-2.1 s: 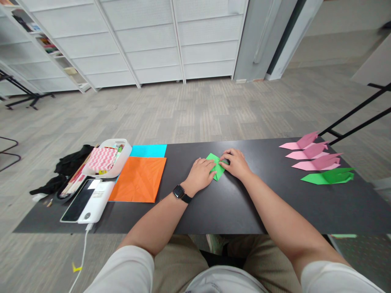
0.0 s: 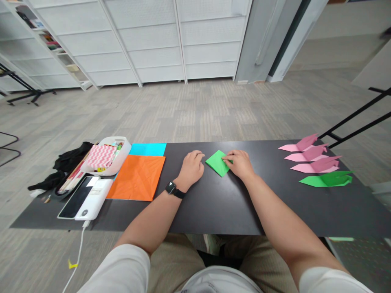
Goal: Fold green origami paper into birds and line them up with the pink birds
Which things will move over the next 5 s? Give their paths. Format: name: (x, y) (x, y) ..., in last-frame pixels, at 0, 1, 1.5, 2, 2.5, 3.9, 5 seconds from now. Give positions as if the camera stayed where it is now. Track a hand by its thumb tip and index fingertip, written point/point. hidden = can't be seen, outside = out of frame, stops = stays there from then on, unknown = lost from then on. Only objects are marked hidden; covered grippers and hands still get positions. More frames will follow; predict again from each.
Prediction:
partly folded green origami paper: (218, 163) (218, 170) (214, 173) (213, 171) (214, 170) (215, 169) (214, 173)
left hand: (201, 163)/(207, 158) (210, 168)/(211, 166) (207, 167)/(206, 166) (207, 165)/(206, 163) (210, 169)/(211, 166) (211, 177)/(212, 170) (208, 167)/(211, 166)
right hand: (225, 160)/(222, 160) (222, 165)/(218, 166) (218, 171)/(215, 169) (219, 169)/(212, 167) (220, 168)/(213, 164) (220, 169)/(213, 165) (220, 169)/(213, 168)

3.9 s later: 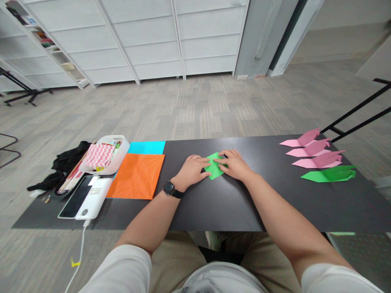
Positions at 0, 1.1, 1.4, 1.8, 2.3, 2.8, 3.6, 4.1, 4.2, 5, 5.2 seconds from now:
left hand: (211, 174)/(212, 167) (208, 164)/(211, 163) (209, 166)/(210, 163) (210, 166)/(210, 161) (209, 165)/(210, 160) (208, 163)/(210, 164) (206, 167)/(213, 166) (206, 167)/(205, 167) (206, 165)/(205, 167) (212, 171)/(214, 163) (212, 169)/(213, 161)
right hand: (220, 166)/(213, 162) (220, 166)/(213, 165) (218, 166)/(213, 161) (220, 163)/(216, 159) (220, 163)/(215, 156) (221, 162)/(216, 162) (224, 164)/(214, 165) (230, 161)/(223, 164) (230, 161)/(224, 164) (220, 161)/(218, 160) (220, 157)/(219, 161)

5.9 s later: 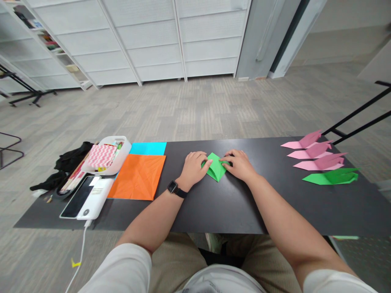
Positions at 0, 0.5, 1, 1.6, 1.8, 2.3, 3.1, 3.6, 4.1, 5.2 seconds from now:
partly folded green origami paper: (216, 167) (217, 164) (215, 163) (214, 161) (214, 161) (214, 161) (212, 169) (217, 172) (216, 170) (224, 173)
left hand: (210, 161)/(208, 163) (209, 166)/(211, 165) (205, 167)/(213, 166) (207, 166)/(213, 164) (204, 167)/(212, 163) (204, 168)/(211, 163) (206, 163)/(207, 162) (208, 168)/(209, 162) (208, 164)/(210, 160) (207, 167)/(218, 163)

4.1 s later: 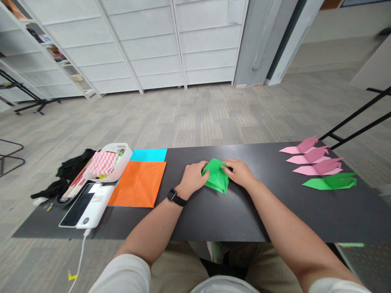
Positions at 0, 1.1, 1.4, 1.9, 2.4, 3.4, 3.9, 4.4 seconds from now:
partly folded green origami paper: (216, 176) (224, 179) (226, 176) (218, 166) (218, 167) (220, 163) (218, 166) (217, 167)
left hand: (208, 170)/(210, 166) (207, 173)/(218, 169) (209, 173)/(211, 169) (202, 170)/(207, 169) (202, 170)/(206, 172) (201, 168)/(205, 168) (204, 166)/(201, 169) (209, 171)/(214, 171)
right hand: (222, 168)/(218, 168) (222, 169)/(217, 164) (229, 158)/(225, 153) (225, 167)/(225, 167) (226, 167)/(225, 168) (230, 160)/(229, 162) (226, 163)/(226, 166) (222, 167)/(223, 169)

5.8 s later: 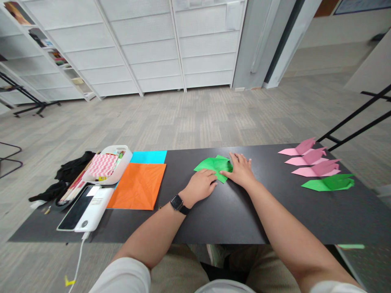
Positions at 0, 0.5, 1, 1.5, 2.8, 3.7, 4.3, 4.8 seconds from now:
partly folded green origami paper: (216, 167) (217, 167) (216, 163) (219, 164) (219, 182) (217, 182) (217, 183) (218, 185)
left hand: (217, 184)/(218, 180) (218, 184)/(219, 179) (222, 186)/(222, 175) (221, 186)/(221, 175) (221, 209)/(220, 196) (197, 205)/(199, 197) (200, 210)/(203, 204) (194, 190)/(199, 183)
right hand: (221, 171)/(230, 154) (240, 159)/(244, 151) (224, 168)/(224, 166) (239, 160)/(237, 161) (225, 192)/(224, 190) stops

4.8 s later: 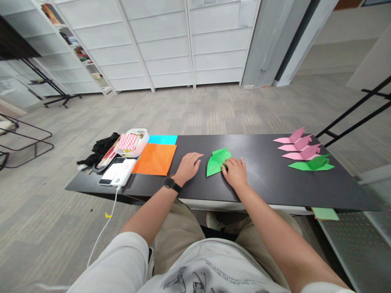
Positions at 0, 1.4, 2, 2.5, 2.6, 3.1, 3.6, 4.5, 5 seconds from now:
left hand: (199, 161)/(204, 157) (209, 161)/(211, 158) (211, 164)/(214, 162) (212, 165)/(213, 163) (211, 165)/(213, 161) (212, 159)/(214, 156) (214, 170)/(214, 165) (212, 177)/(217, 163) (213, 171)/(216, 167)
right hand: (223, 166)/(222, 166) (221, 163)/(217, 161) stops

